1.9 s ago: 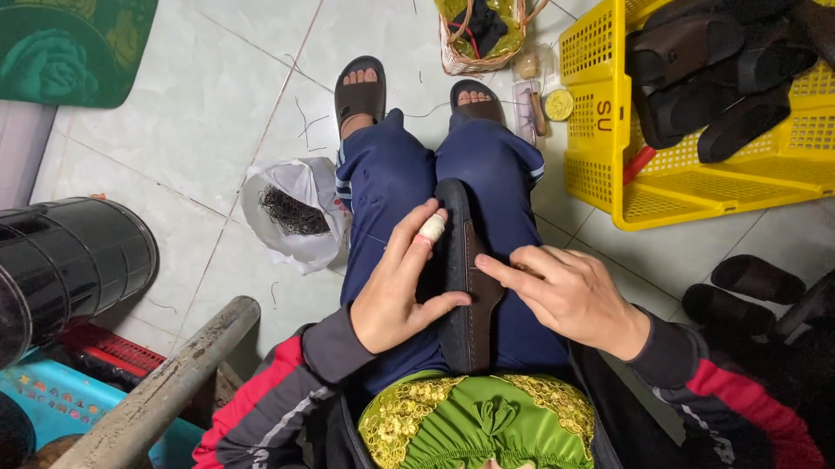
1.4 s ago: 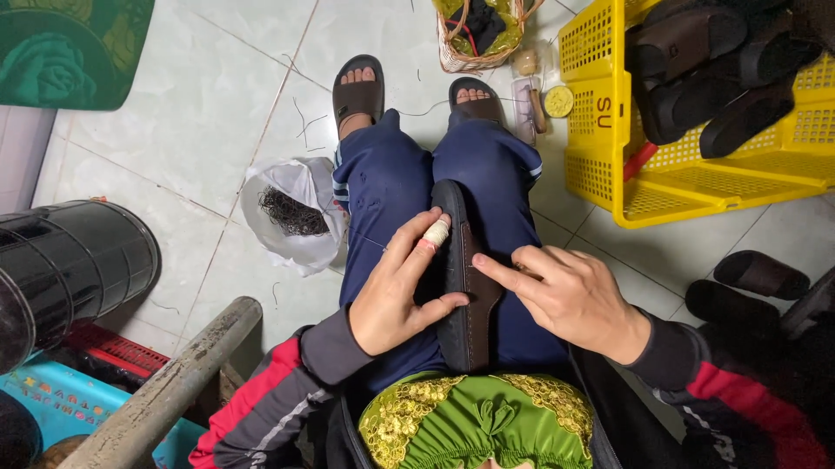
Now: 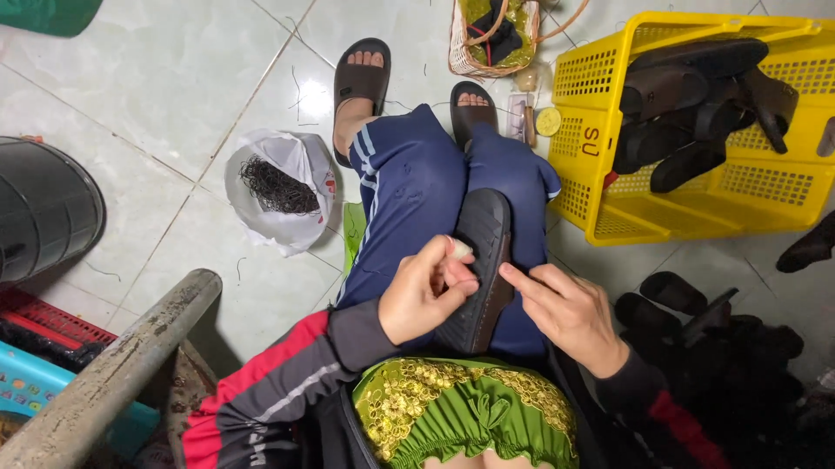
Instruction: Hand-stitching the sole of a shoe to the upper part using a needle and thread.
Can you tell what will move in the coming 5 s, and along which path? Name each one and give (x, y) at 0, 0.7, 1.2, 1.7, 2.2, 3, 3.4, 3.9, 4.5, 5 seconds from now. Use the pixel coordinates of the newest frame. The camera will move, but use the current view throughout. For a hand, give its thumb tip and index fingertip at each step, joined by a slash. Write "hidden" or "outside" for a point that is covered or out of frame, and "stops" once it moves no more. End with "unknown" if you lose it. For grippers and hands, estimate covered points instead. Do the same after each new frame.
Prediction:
brown sandal with black sole: (479, 274) (482, 268) (486, 265) (478, 268) (508, 268) (488, 267) (474, 270) (471, 264) (471, 268) (480, 260)
wooden-handled stitching awl: (524, 281) (528, 298) (529, 290) (529, 286) (545, 300) (522, 271) (519, 271) (511, 277) (596, 274) (546, 299)
thin stitching thread: hidden (502, 299) (503, 289) (473, 271) (510, 284) (418, 223) (398, 226) (453, 244) (513, 263) (506, 284)
left hand: (475, 287)/(467, 262) (497, 306)/(483, 308) (496, 302)/(480, 308) (476, 283)/(448, 263) (491, 226)/(495, 265) (481, 278)/(485, 227) (481, 283)/(471, 232) (476, 304)/(461, 295) (488, 284)/(486, 244) (496, 300)/(484, 295)
right hand: (526, 283)/(501, 265) (528, 303)/(508, 301) (527, 290)/(514, 279) (515, 281)/(506, 258) (521, 304)/(512, 301) (527, 273)/(496, 253) (525, 278)/(492, 256) (498, 286)/(503, 255) (588, 290)/(551, 253) (532, 299)/(527, 310)

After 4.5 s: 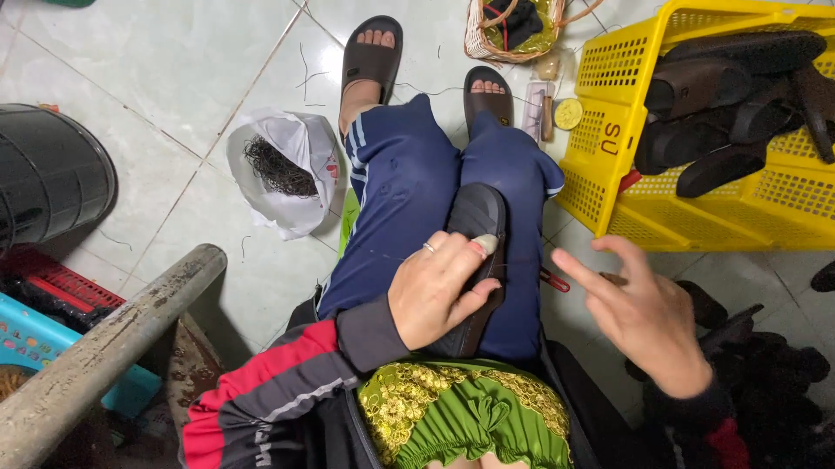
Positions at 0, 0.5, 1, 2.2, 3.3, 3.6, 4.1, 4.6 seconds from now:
wooden-handled stitching awl: (608, 279) (552, 304) (529, 272) (540, 286) (505, 265) (509, 267) (549, 268) (530, 268)
thin stitching thread: (519, 263) (510, 286) (504, 275) (496, 245) hidden hidden hidden (507, 271)
left hand: (491, 285)/(491, 244) (498, 304)/(487, 296) (498, 297)/(481, 299) (468, 104)/(497, 149) (496, 283)/(474, 234) (462, 286)/(472, 294) (498, 270)/(483, 256) (506, 290)/(495, 289)
right hand: (599, 294)/(561, 254) (536, 304)/(530, 314) (528, 277)/(514, 258) (509, 285)/(505, 280) (494, 268)/(487, 249) (498, 275)/(502, 246) (550, 268)/(513, 260) (530, 277)/(509, 261)

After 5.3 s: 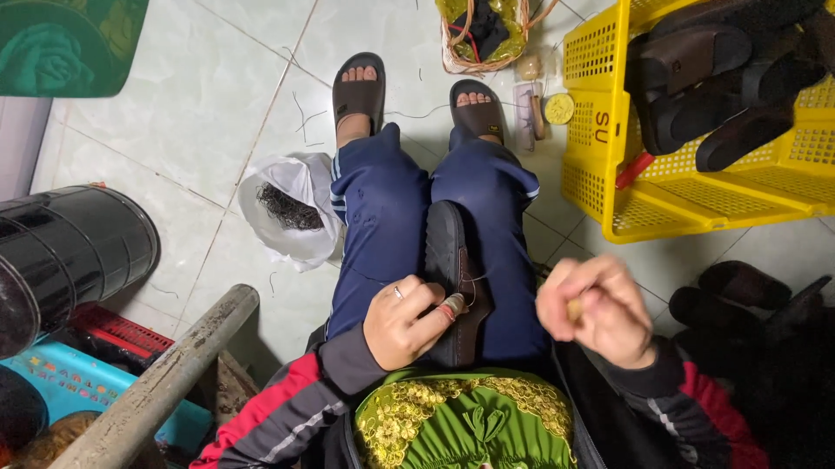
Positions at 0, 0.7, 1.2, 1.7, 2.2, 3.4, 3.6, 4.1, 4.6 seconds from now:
brown sandal with black sole: (454, 279) (439, 299) (439, 299) (435, 295) (430, 298) (419, 301) (403, 291) (424, 287) (438, 276)
wooden-handled stitching awl: (574, 309) (526, 310) (503, 277) (489, 273) (476, 277) (475, 278) (478, 274) (526, 258) (494, 275)
thin stitching thread: (475, 279) (471, 287) (399, 247) (424, 270) hidden hidden hidden hidden hidden
left hand: (459, 313)/(454, 311) (437, 244)/(466, 266) (337, 183)/(325, 189) (445, 293)/(431, 223) (450, 301)/(430, 239) (435, 302)/(405, 290) (415, 321)/(424, 325) (459, 291)/(434, 265) (457, 293)/(448, 303)
right hand: (590, 292)/(563, 292) (494, 313)/(490, 306) (501, 286)/(479, 261) (497, 272)/(457, 253) (487, 276)/(448, 259) (469, 286)/(457, 262) (473, 282)/(464, 252) (535, 261)/(489, 245) (493, 276)/(477, 269)

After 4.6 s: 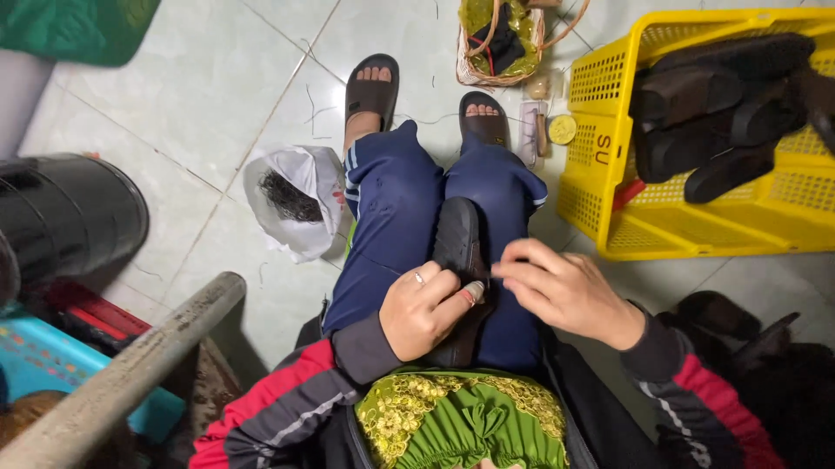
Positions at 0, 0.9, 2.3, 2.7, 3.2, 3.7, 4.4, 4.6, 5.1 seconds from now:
brown sandal with black sole: (461, 274) (482, 294) (453, 296) (447, 285) (455, 291) (468, 283) (479, 278) stops
wooden-handled stitching awl: (511, 278) (548, 296) (504, 271) (501, 263) (509, 265) (512, 273) (508, 268) (539, 295) (532, 285)
thin stitching thread: hidden (502, 275) hidden hidden hidden (492, 274) (492, 268) (495, 270) (485, 268)
left hand: (481, 290)/(468, 301) (473, 198)/(478, 250) (474, 293)/(461, 244) (461, 295)/(435, 288) (455, 276)/(449, 253) (489, 281)/(478, 286) (486, 290)/(470, 295) (485, 289)/(469, 293) (481, 284)/(450, 246)
right hand: (511, 279)/(495, 271) (520, 294)/(512, 289) (523, 272)/(467, 248) (496, 271)/(488, 241) (510, 264)/(476, 252) (528, 280)/(505, 263) (518, 274)/(504, 260) (531, 289)/(514, 293) (504, 283)/(503, 287)

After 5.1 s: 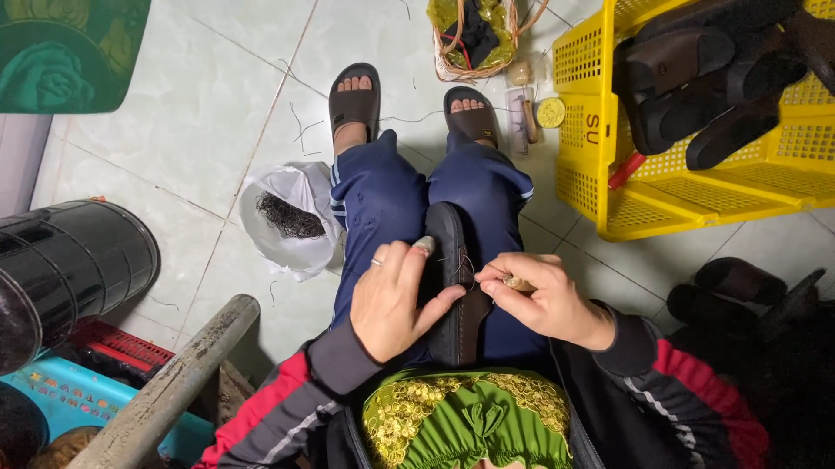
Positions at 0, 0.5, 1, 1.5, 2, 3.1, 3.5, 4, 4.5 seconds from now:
brown sandal with black sole: (454, 281) (446, 289) (446, 289) (424, 299) (419, 296) (437, 291) stops
wooden-handled stitching awl: (515, 283) (508, 269) (490, 250) (476, 262) (456, 264) (475, 269) (473, 264) (497, 273) (523, 258)
thin stitching thread: (466, 270) (459, 252) (403, 243) (450, 289) hidden (452, 268) (454, 269) (456, 267) (463, 270)
left hand: (462, 287)/(428, 251) (420, 139)/(451, 174) (305, 204)/(304, 178) (437, 286)/(416, 256) (406, 313)/(414, 311) (446, 295)/(439, 300) (447, 293)/(440, 299) (447, 297)/(443, 295) (459, 290)/(421, 267)
right hand: (487, 284)/(486, 288) (483, 281)/(475, 275) (497, 249)/(459, 235) (477, 258)/(444, 249) (455, 270)/(443, 250) (490, 275)/(467, 265) (483, 271)/(470, 257) (464, 293)/(475, 273) (499, 261)/(496, 268)

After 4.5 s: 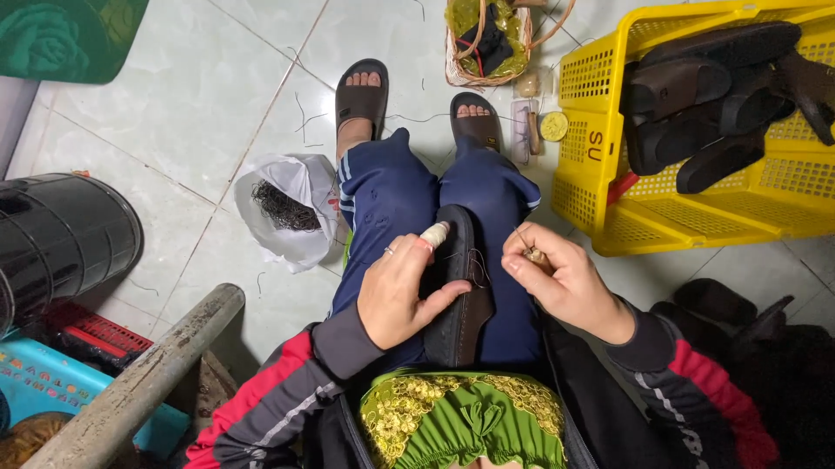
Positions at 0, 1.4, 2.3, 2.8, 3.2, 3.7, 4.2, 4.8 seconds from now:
brown sandal with black sole: (457, 284) (464, 293) (454, 290) (452, 292) (452, 290) (450, 287) (446, 288) (441, 296)
wooden-handled stitching awl: (535, 258) (518, 283) (507, 267) (503, 268) (505, 267) (490, 268) (475, 268) (504, 276)
thin stitching thread: (478, 266) (474, 233) (468, 258) (469, 257) (469, 258) hidden hidden hidden
left hand: (476, 284)/(439, 259) (442, 116)/(461, 152) (464, 285)/(443, 249) (465, 289)/(441, 252) (464, 284)/(440, 249) (466, 287)/(446, 234) (443, 284)/(435, 224) (456, 294)/(438, 247)
right hand: (511, 260)/(508, 266) (487, 272)/(488, 272) (512, 270)/(471, 251) (520, 279)/(481, 251) (513, 275)/(472, 254) (497, 276)/(460, 255) (486, 273)/(441, 252) (510, 279)/(465, 255)

